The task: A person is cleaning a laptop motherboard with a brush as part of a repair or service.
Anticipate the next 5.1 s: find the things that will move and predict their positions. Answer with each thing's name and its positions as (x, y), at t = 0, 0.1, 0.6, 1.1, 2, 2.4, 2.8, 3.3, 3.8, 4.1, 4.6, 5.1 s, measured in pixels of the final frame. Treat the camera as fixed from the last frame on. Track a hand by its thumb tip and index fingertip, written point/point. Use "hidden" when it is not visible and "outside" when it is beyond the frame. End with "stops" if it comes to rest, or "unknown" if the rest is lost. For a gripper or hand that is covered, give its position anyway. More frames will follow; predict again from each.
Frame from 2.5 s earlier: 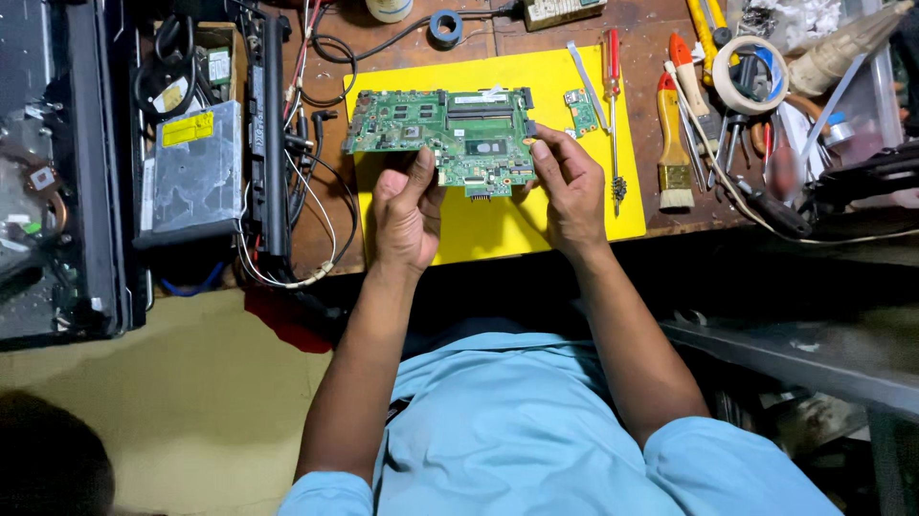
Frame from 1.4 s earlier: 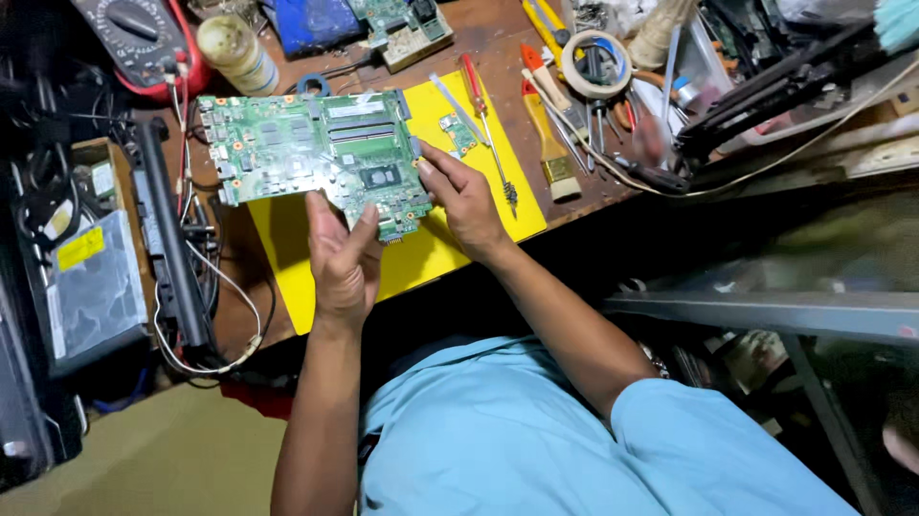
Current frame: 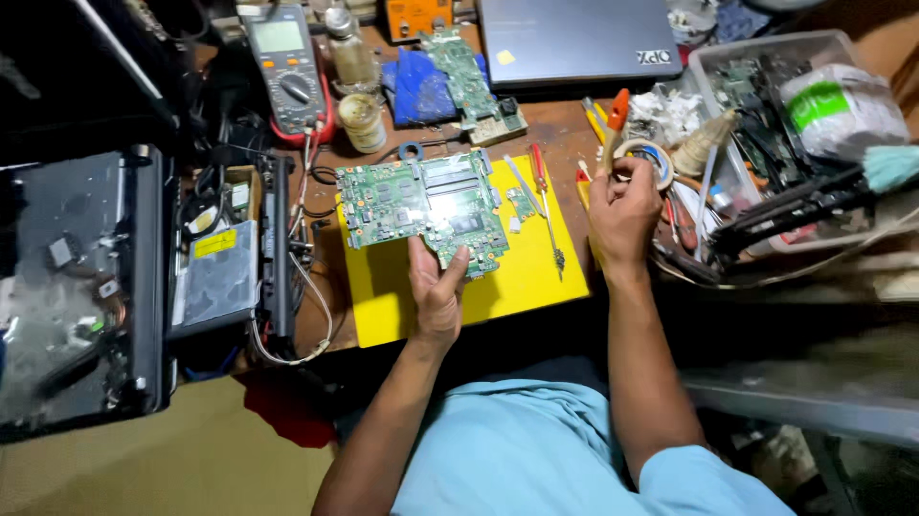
green laptop motherboard: (425, 205) (412, 206) (342, 195) (298, 160) (318, 173) (329, 173) (327, 175) (329, 175) (339, 174) (350, 184) (365, 211) (349, 226)
wooden brush with orange-tipped handle: (610, 139) (598, 141) (444, 81) (358, 21) (361, 14) (363, 14) (358, 15) (357, 17) (454, 84) (514, 164) (540, 244) (525, 283)
left hand: (466, 256)/(422, 237) (460, 249)/(407, 236) (395, 221)/(343, 227) (358, 163)/(306, 180) (377, 188)/(326, 200) (381, 194)/(333, 201) (383, 197)/(328, 200) (385, 202)/(332, 203) (364, 206)/(335, 203) (376, 209)/(381, 192) (404, 233)/(397, 225) (414, 236)/(388, 241)
right hand: (604, 175)/(615, 167) (575, 167)/(592, 154) (432, 84)/(437, 71) (348, 23)/(357, 16) (346, 16)/(355, 11) (346, 19)/(354, 12) (341, 21)/(348, 14) (341, 23)/(350, 15) (466, 83)/(458, 84) (511, 170)/(506, 159) (518, 242)/(517, 221) (485, 272)/(490, 250)

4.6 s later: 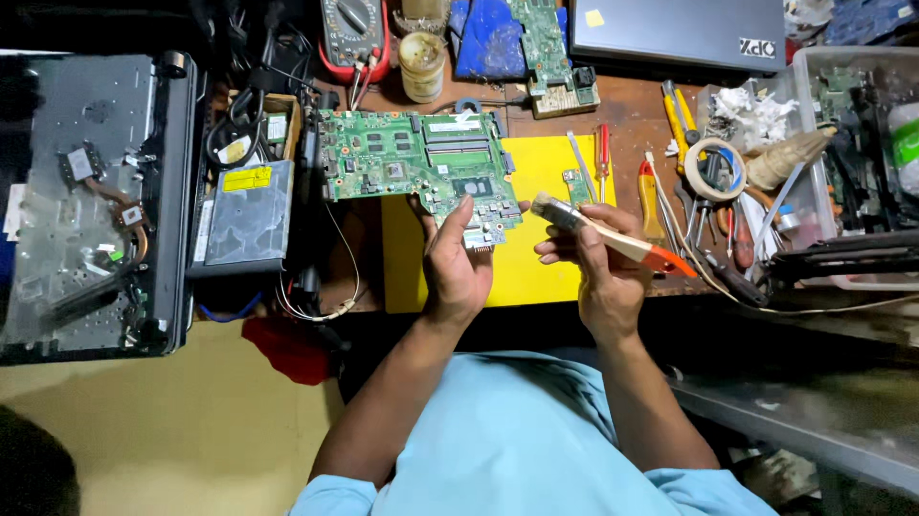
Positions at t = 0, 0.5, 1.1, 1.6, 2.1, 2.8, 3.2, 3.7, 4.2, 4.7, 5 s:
green laptop motherboard: (422, 163) (409, 179) (407, 197) (416, 194) (408, 196) (407, 197) (403, 202) stops
wooden brush with orange-tipped handle: (610, 236) (589, 276) (582, 276) (588, 266) (586, 260) (563, 301) (589, 274) (588, 272) (591, 275) (578, 283) (584, 279)
left hand: (463, 197)/(449, 184) (485, 207)/(441, 201) (482, 228)/(450, 223) (490, 217)/(466, 196) (491, 218)/(472, 199) (485, 232)/(491, 209) (490, 241)/(482, 209) (489, 242)/(465, 205) (487, 245)/(462, 208) (486, 237)/(473, 201) (490, 245)/(474, 205)
right hand: (586, 229)/(589, 206) (546, 256)/(557, 233) (546, 248)/(551, 230) (548, 237)/(549, 220) (543, 232)/(543, 215) (515, 267)/(517, 251) (545, 244)/(546, 225) (545, 242)/(545, 223) (548, 246)/(549, 228) stops

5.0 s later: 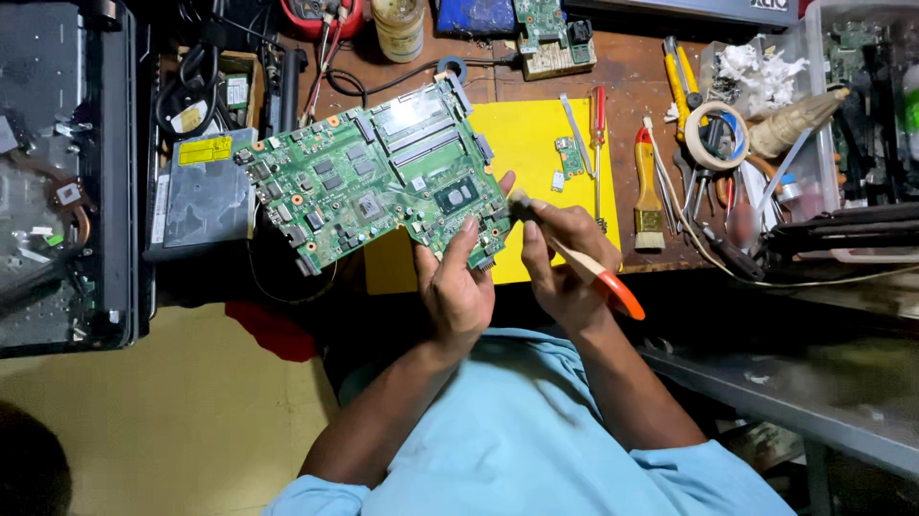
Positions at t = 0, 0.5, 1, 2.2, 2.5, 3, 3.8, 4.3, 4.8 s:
green laptop motherboard: (376, 176) (371, 174) (366, 169) (405, 171) (385, 172) (393, 164) (424, 199) (418, 215) (415, 236)
wooden brush with orange-tipped handle: (577, 257) (568, 268) (558, 279) (602, 238) (590, 243) (595, 248) (607, 229) (625, 208) (642, 233)
left hand: (476, 221)/(457, 176) (472, 216)/(451, 180) (468, 212)/(457, 180) (466, 201)/(446, 177) (474, 205)/(462, 176) (488, 218)/(472, 177) (504, 236)/(516, 192) (513, 261)/(508, 216) (508, 249)/(522, 214)
right hand: (533, 222)/(533, 204) (522, 229)/(522, 211) (503, 241)/(506, 223) (556, 212)/(563, 193) (542, 219)/(546, 194) (548, 219)/(553, 197) (529, 223)/(535, 215) (554, 203)/(556, 202) (578, 224)/(580, 214)

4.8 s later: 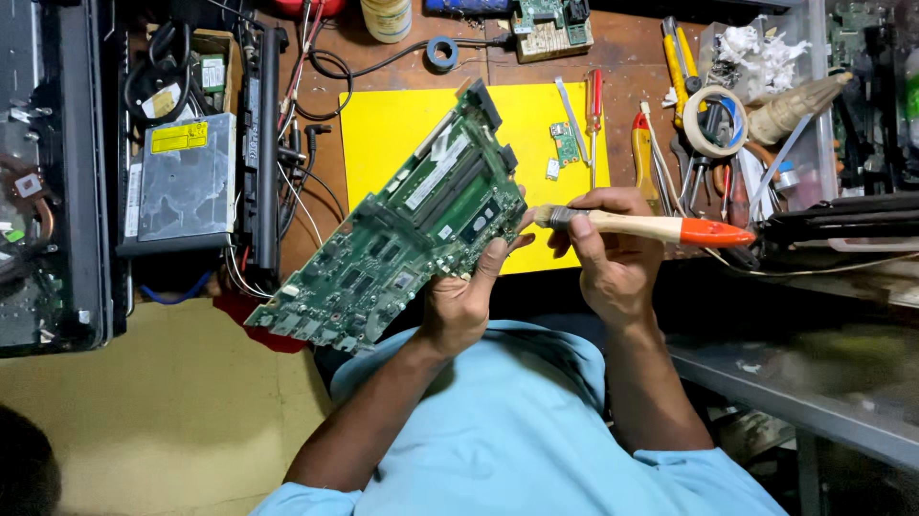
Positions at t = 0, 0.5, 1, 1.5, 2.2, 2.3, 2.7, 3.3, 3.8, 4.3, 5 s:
green laptop motherboard: (405, 229) (402, 223) (411, 221) (439, 233) (431, 229) (417, 228) (409, 224) (404, 224) (404, 223) (407, 221) (386, 237)
wooden brush with orange-tipped handle: (640, 226) (576, 222) (555, 204) (556, 194) (551, 203) (539, 229) (553, 205) (543, 226) (548, 217) (554, 199) (582, 199)
left hand: (502, 243)/(517, 207) (470, 232)/(497, 232) (467, 230)/(489, 247) (467, 248)/(473, 231) (477, 250)/(475, 243) (476, 243)/(471, 238) (469, 235)/(465, 229) (467, 240)/(461, 228) (467, 253)/(463, 242) (468, 236)/(478, 233) (451, 224)/(464, 189)
right hand: (575, 217)/(577, 206) (523, 220)/(525, 207) (507, 208)/(509, 198) (506, 201)/(508, 191) (495, 204)/(498, 198) (479, 224)/(483, 216) (497, 203)/(498, 196) (485, 221)/(487, 214) (492, 209)/(494, 203) (491, 200)/(493, 193) (533, 197)/(534, 184)

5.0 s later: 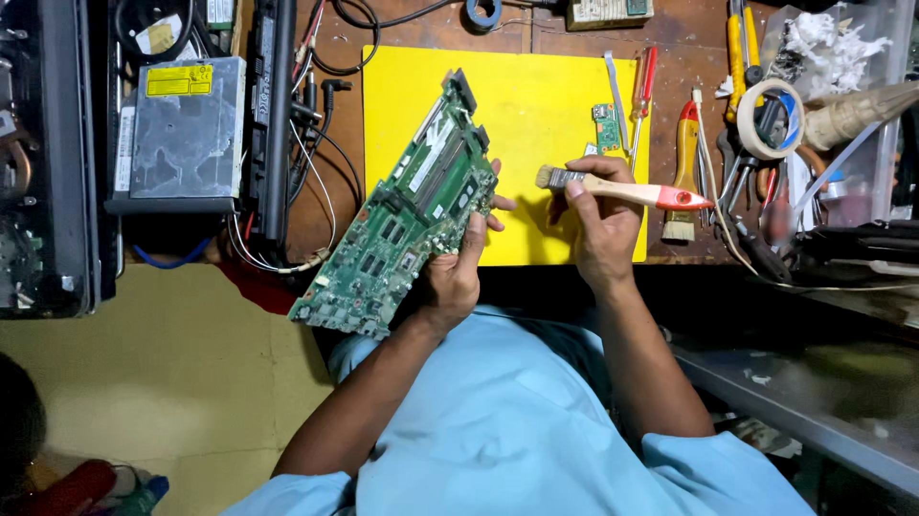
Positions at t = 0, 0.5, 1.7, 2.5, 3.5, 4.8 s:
green laptop motherboard: (409, 215) (429, 259) (413, 238) (406, 218) (406, 186) (408, 173)
wooden brush with orange-tipped handle: (623, 191) (585, 198) (551, 208) (569, 185) (561, 188) (583, 158)
left hand: (482, 208)/(500, 169) (495, 201)/(493, 178) (470, 195)/(479, 178) (475, 173)/(502, 179) (483, 177)/(501, 149) (498, 154)/(503, 141)
right hand: (570, 183)/(571, 168) (523, 193)/(525, 171) (489, 196)/(495, 178) (505, 179)/(505, 165) (499, 176)/(502, 163) (519, 154)/(521, 145)

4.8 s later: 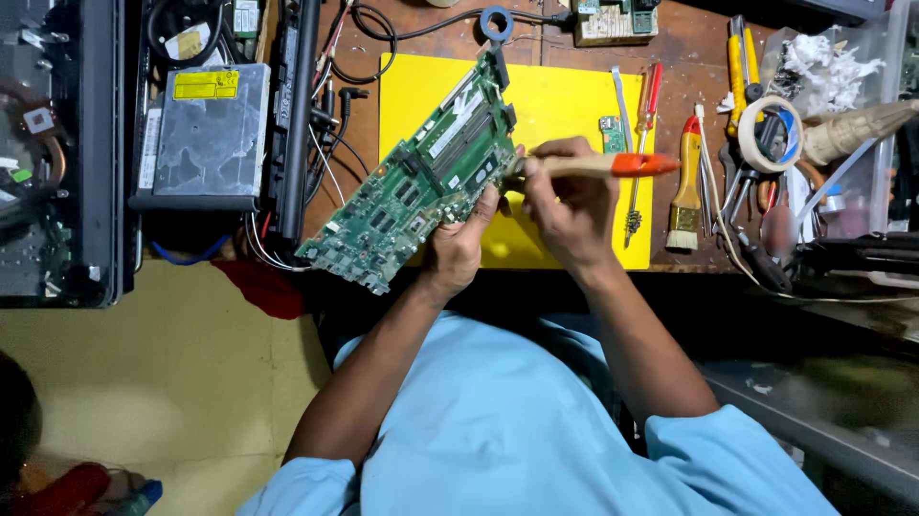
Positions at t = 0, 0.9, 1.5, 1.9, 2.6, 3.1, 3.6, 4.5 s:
wooden brush with orange-tipped handle: (592, 166) (602, 156) (626, 146) (600, 166) (587, 169) (579, 169) (583, 157) (573, 183)
left hand: (510, 161)/(514, 150) (492, 178)/(509, 187) (493, 189)/(510, 152) (489, 201)/(512, 204) (504, 214)/(515, 231) (512, 204)/(509, 216) (503, 217)/(495, 234) (520, 208)/(506, 235)
right hand: (530, 162)/(531, 154) (537, 149)/(537, 143) (563, 136)/(564, 126) (564, 153)/(552, 146) (532, 170)/(532, 176) (531, 158)/(534, 167) (540, 149)/(540, 161) (520, 175)/(528, 183)

